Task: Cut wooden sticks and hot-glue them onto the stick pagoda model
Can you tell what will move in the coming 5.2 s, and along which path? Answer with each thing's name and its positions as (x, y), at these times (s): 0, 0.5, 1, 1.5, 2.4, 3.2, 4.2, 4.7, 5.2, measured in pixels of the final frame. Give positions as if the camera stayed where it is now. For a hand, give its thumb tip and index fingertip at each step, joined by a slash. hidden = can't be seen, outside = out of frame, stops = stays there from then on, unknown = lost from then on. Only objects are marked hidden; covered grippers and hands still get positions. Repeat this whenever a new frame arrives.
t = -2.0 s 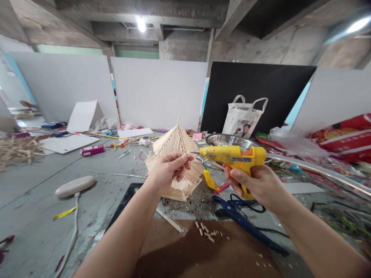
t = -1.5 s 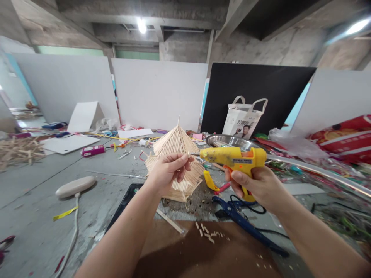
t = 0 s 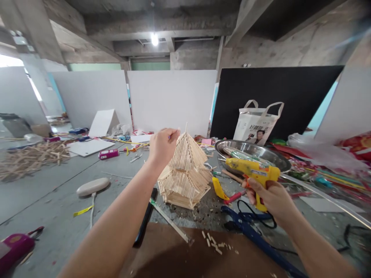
yellow hot glue gun: (257, 175) (258, 178) (257, 179) (257, 179) (258, 179) (258, 179) (264, 179) stops
left hand: (179, 132)/(179, 137) (184, 129)/(183, 132) (185, 129)/(184, 131) (185, 129)/(184, 130) (185, 131)/(185, 130) (177, 130)/(175, 133) (220, 238)/(207, 239) (203, 233)/(203, 233) (211, 233)/(208, 232)
right hand: (246, 178)/(244, 186) (248, 182)/(245, 190) (247, 183)/(245, 192) (248, 183)/(245, 191) (249, 183)/(245, 191) (249, 182)/(246, 191) (256, 182)/(252, 190) stops

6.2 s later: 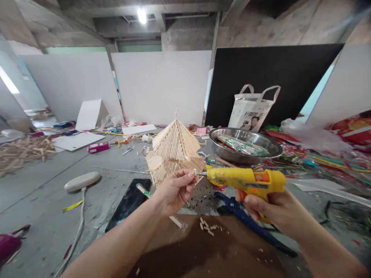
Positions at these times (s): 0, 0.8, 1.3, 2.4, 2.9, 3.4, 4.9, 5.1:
yellow hot glue gun: (250, 183) (251, 182) (253, 178) hidden (179, 113) (175, 116) stops
right hand: (243, 196)/(241, 197) (242, 196)/(239, 196) (243, 192)/(241, 192) (235, 152)/(233, 159) (197, 130)/(199, 137) (194, 130)/(196, 134) (194, 129)/(199, 138) (194, 129)/(199, 140)

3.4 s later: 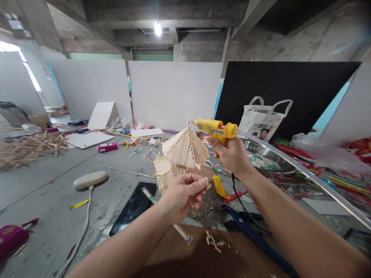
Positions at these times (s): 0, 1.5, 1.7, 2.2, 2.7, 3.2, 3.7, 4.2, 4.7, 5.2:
yellow hot glue gun: (217, 130) (216, 131) (216, 131) (216, 132) (215, 132) (219, 129) (264, 164) (272, 198) stops
short wooden stick piece: (206, 179) (207, 179) (207, 179) (207, 180) (207, 180) (207, 180) (206, 179) (207, 181) (194, 169) (181, 160)
left hand: (207, 179)/(203, 185) (208, 180)/(204, 185) (208, 180)/(204, 186) (209, 180)/(205, 186) (208, 181)/(204, 186) (209, 180)/(204, 186) (207, 180)/(202, 187) (208, 181)/(204, 187) (195, 169)/(193, 175) (182, 161)/(182, 168)

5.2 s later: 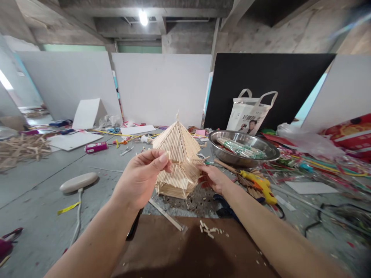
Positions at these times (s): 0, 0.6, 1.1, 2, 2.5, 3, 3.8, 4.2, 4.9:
wooden stick pagoda model: (176, 159) (176, 162) (176, 162) (172, 162) (190, 188) (206, 237) (218, 268) stops
short wooden stick piece: (168, 154) (204, 181) (179, 232) (153, 222) hidden hidden (186, 212) (231, 176) (229, 164)
pile of small stick offcuts: (209, 229) (220, 243) hidden hidden hidden hidden hidden outside outside
left hand: (169, 156)/(169, 162) (207, 185)/(202, 190) (182, 236)/(178, 238) (153, 226)/(152, 229) (139, 211)/(137, 213) (139, 207)/(138, 208) unknown
right hand: (196, 165)/(196, 169) (207, 229)/(208, 233) (239, 227)/(239, 230) (200, 168)/(198, 170) (225, 201)/(224, 201) (247, 277)/(248, 271) outside unknown

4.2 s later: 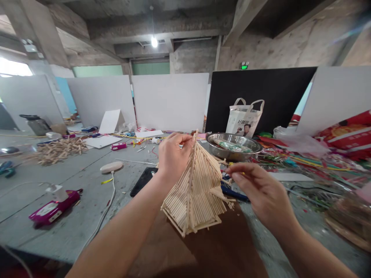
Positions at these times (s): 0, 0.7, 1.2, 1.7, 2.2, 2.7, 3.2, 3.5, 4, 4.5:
left hand: (194, 139)/(194, 140) (196, 139)/(196, 140) (196, 138)/(196, 140) (197, 137)/(195, 136) (196, 138)/(196, 136) (195, 141)/(195, 139) (195, 138)/(195, 138) (195, 138)/(195, 139) (196, 140)/(196, 139) (176, 148)/(178, 149)
right hand: (235, 175)/(231, 172) (202, 144)/(197, 143) (201, 144)/(195, 142) (201, 145)/(197, 143) (202, 144)/(196, 143) (201, 144)/(197, 142) (198, 138)/(193, 135) (198, 138)/(193, 136) (197, 133)/(195, 136) (213, 141)/(210, 145)

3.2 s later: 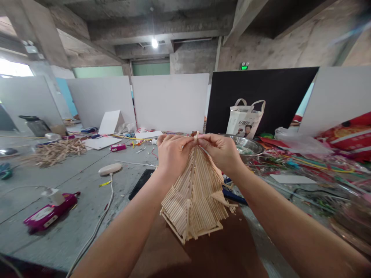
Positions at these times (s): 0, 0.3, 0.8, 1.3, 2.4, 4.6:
wooden stick pagoda model: (194, 191) (194, 191) (194, 191) (194, 191) (191, 188) (182, 183)
left hand: (195, 141)/(195, 141) (195, 141)/(195, 142) (196, 142)/(196, 142) (175, 152)/(178, 152) (147, 189)/(162, 188) (154, 166)/(153, 168)
right hand: (198, 141)/(193, 138) (198, 141)/(193, 138) (197, 135)/(195, 139) (214, 144)/(210, 148) (218, 220)/(213, 213) (231, 214)/(221, 209)

